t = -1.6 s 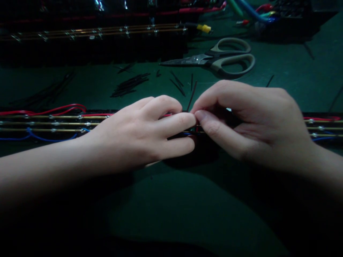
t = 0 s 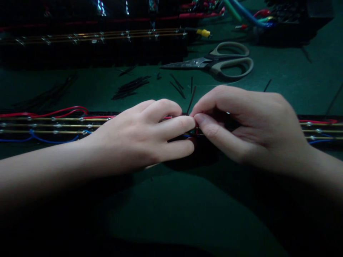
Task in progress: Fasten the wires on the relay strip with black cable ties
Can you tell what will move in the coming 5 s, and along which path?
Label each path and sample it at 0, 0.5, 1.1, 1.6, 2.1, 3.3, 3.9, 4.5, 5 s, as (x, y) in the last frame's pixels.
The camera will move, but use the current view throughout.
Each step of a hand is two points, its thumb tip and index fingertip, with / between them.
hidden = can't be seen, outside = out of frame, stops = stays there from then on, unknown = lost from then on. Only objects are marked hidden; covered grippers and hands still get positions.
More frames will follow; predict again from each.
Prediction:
left hand: (173, 142)/(180, 142) (172, 141)/(181, 142) (172, 142)/(181, 140) (169, 144)/(180, 141) (178, 148)/(184, 142) (191, 147)/(184, 127) (171, 142)/(181, 143) (174, 144)/(185, 141) (177, 134)/(188, 121)

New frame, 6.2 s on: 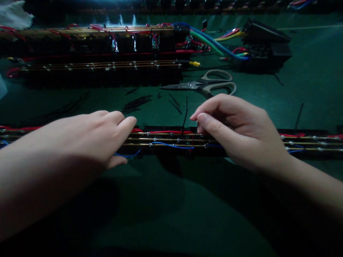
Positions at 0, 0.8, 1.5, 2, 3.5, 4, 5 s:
long black relay strip with brass rods and wires: (180, 141) (189, 145) (188, 145) (187, 145) (183, 146) (181, 146) (184, 145)
black cable tie: (197, 128) (211, 130) (188, 128) (188, 128) (184, 129) stops
left hand: (123, 151)/(131, 129) (153, 153)/(165, 135) (163, 152)/(164, 137) (163, 151)/(165, 137) (161, 150)/(171, 133) (161, 150)/(171, 138) (159, 147)/(168, 137)
right hand: (196, 118)/(194, 121) (213, 134)/(214, 128) (191, 125)/(199, 120) (190, 126)/(205, 123) (191, 156)/(208, 164) (188, 152)/(205, 157) (192, 150)/(223, 156)

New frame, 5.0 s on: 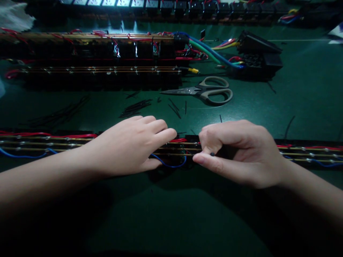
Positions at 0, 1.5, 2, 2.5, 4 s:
right hand: (192, 155)/(221, 161) (186, 152)/(207, 159) (185, 153)/(205, 159) (191, 158)/(205, 166) (196, 161)/(199, 168)

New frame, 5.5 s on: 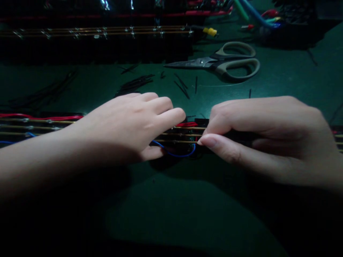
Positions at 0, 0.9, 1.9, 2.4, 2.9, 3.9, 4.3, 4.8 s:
black cable tie: (190, 116) (191, 120) (191, 120) (190, 128) (190, 128) (190, 121) (190, 119) (190, 116)
left hand: (164, 139)/(172, 124) (163, 133)/(171, 124) (170, 141)/(168, 123) (172, 149)/(168, 119) (163, 148)/(162, 118) unknown
right hand: (202, 140)/(220, 152) (206, 129)/(217, 152) (197, 127)/(213, 151) unknown

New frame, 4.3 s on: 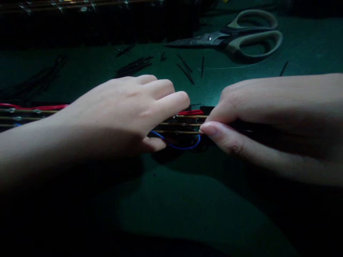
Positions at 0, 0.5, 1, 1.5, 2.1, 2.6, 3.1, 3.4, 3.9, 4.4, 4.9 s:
right hand: (204, 128)/(220, 148) (214, 127)/(225, 142) (229, 105)/(209, 115) (224, 90)/(211, 97) (219, 93)/(206, 100) (218, 97)/(202, 105) (217, 101)/(200, 109) (218, 99)/(201, 109) (217, 99)/(202, 108) (216, 102)/(201, 110) (214, 105)/(198, 111)

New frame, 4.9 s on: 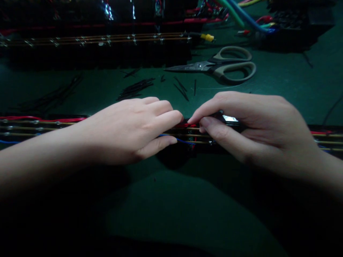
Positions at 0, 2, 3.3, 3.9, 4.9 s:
left hand: (173, 138)/(170, 129) (166, 135)/(171, 129) unknown

